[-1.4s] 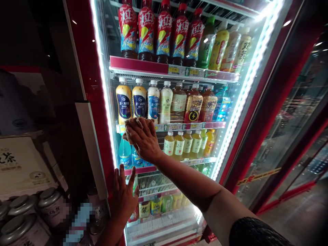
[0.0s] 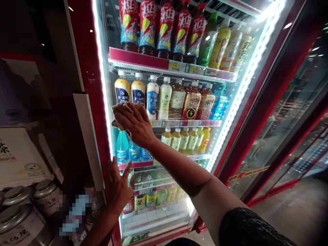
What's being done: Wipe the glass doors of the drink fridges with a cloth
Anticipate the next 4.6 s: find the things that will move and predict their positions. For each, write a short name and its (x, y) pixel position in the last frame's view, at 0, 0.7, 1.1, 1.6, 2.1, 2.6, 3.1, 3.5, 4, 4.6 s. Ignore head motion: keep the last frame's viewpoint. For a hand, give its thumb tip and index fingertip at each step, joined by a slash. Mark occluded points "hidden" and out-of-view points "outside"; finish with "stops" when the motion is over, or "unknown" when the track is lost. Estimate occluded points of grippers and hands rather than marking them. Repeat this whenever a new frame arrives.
brown cleaning cloth: (124, 115) (149, 115) (161, 117) (172, 120) (176, 124) (197, 117) (201, 118) (212, 121) (227, 119) (225, 118)
left hand: (130, 174)/(130, 161) (131, 174)/(131, 160) (133, 173)/(131, 159) (136, 171)/(133, 158) (136, 171)/(134, 158) (138, 172)/(131, 157) (141, 170)/(132, 157) (144, 170)/(133, 157) (148, 167)/(134, 155) (149, 166)/(134, 155)
right hand: (125, 127)/(112, 113) (144, 126)/(140, 112) (154, 128)/(152, 114) (168, 127)/(168, 112) (171, 131)/(173, 117) (188, 122)/(197, 109) (197, 124)/(207, 112) (206, 124)/(218, 113) (218, 122)/(227, 112) (221, 121)/(229, 110)

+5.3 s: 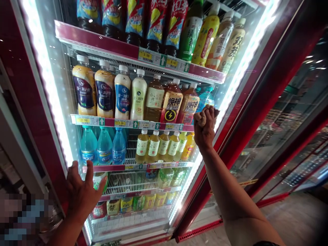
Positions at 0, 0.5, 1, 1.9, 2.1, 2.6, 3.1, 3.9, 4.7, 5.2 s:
brown cleaning cloth: (204, 116) (202, 114) (192, 111) (170, 116) (168, 112) (155, 119) (154, 110) (139, 106) (122, 101) (106, 110)
left hand: (105, 174)/(90, 158) (104, 175)/(86, 161) (102, 176)/(89, 162) (102, 178)/(92, 164) (105, 178)/(95, 164) (108, 179)/(102, 165) (108, 181)/(108, 166) (108, 183)/(109, 166) (107, 184)/(110, 168) (105, 185)/(109, 168)
right hand: (197, 119)/(208, 107) (190, 118)/(199, 105) (182, 118)/(192, 104) (165, 122)/(166, 107) (165, 121)/(168, 104) (152, 127)/(148, 111) (150, 121)/(147, 103) (136, 119)/(128, 102) (119, 114)/(110, 98) (107, 122)/(93, 106)

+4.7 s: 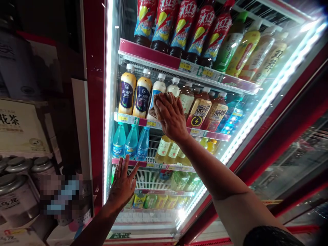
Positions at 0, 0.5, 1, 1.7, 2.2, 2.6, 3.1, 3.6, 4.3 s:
brown cleaning cloth: (164, 105) (149, 112) (136, 116) (126, 99) (117, 104) (115, 100) (111, 97) (119, 92) (130, 87)
left hand: (134, 177)/(139, 163) (132, 178)/(139, 163) (130, 178)/(137, 164) (126, 178)/(135, 165) (122, 176)/(128, 162) (116, 176)/(123, 160) (116, 177)/(123, 161) stops
right hand: (159, 117)/(154, 102) (147, 122)/(140, 108) (136, 124)/(125, 111) (128, 112)/(114, 94) (120, 113)/(104, 98) (117, 109)/(99, 92) (111, 108)/(95, 93) (113, 97)/(112, 78) (120, 100)/(113, 82)

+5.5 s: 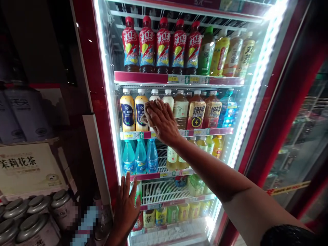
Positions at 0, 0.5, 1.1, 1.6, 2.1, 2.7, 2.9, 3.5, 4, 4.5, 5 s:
brown cleaning cloth: (156, 111) (157, 118) (173, 114) (179, 121) (195, 115) (202, 119) (216, 110) (223, 114) (244, 111) (242, 110) (251, 103)
left hand: (135, 193)/(137, 178) (137, 193)/(138, 178) (138, 192)/(138, 178) (139, 189)/(137, 176) (140, 185)/(138, 172) (141, 185)/(139, 172) (142, 185)/(139, 172) (145, 183)/(140, 171) (146, 183)/(140, 171) (150, 182)/(139, 169) (151, 181)/(137, 169)
right hand: (152, 122)/(146, 107) (157, 126)/(147, 114) (170, 124)/(165, 110) (176, 129)/(170, 117) (188, 124)/(185, 109) (196, 126)/(200, 111) (204, 120)/(211, 104) (214, 119)/(222, 104) (232, 117)/(242, 104) (233, 113)/(239, 100) (237, 111)/(244, 96)

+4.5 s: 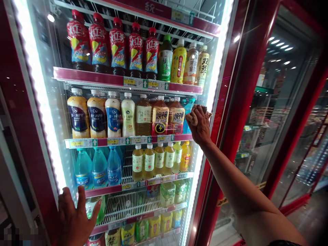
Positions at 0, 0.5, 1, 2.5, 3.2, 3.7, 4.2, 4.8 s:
brown cleaning cloth: (197, 116) (204, 110) (197, 109) (164, 113) (148, 109) (130, 112) (122, 109) (109, 107)
left hand: (98, 198)/(81, 185) (99, 197)/(81, 185) (101, 197)/(81, 185) (93, 204)/(81, 190) (89, 207)/(80, 191) (86, 210)/(80, 192) (81, 213)/(79, 193) (75, 209)/(67, 190)
right hand: (190, 120)/(194, 107) (193, 118)/(198, 104) (188, 116)/(193, 102) (158, 121)/(160, 104) (142, 118)/(140, 101) (126, 121)/(120, 104) (117, 120)/(112, 102) (104, 118)/(97, 99)

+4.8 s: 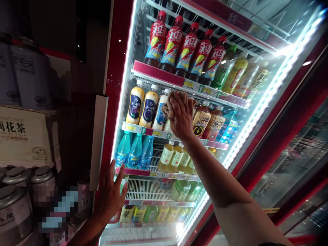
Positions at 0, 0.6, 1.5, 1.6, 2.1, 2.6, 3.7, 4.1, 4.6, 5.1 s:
brown cleaning cloth: (177, 105) (162, 104) (145, 94) (138, 100) (135, 95) (134, 85) (156, 88) (165, 91) (187, 94) (202, 99)
right hand: (168, 113)/(168, 96) (154, 112)/(149, 97) (136, 104)/(131, 87) (132, 109)/(125, 92) (131, 106)/(120, 90) (129, 98)/(119, 84) (151, 99)/(145, 83) (160, 102)/(155, 86) (178, 105)/(176, 91) (192, 109)/(193, 95)

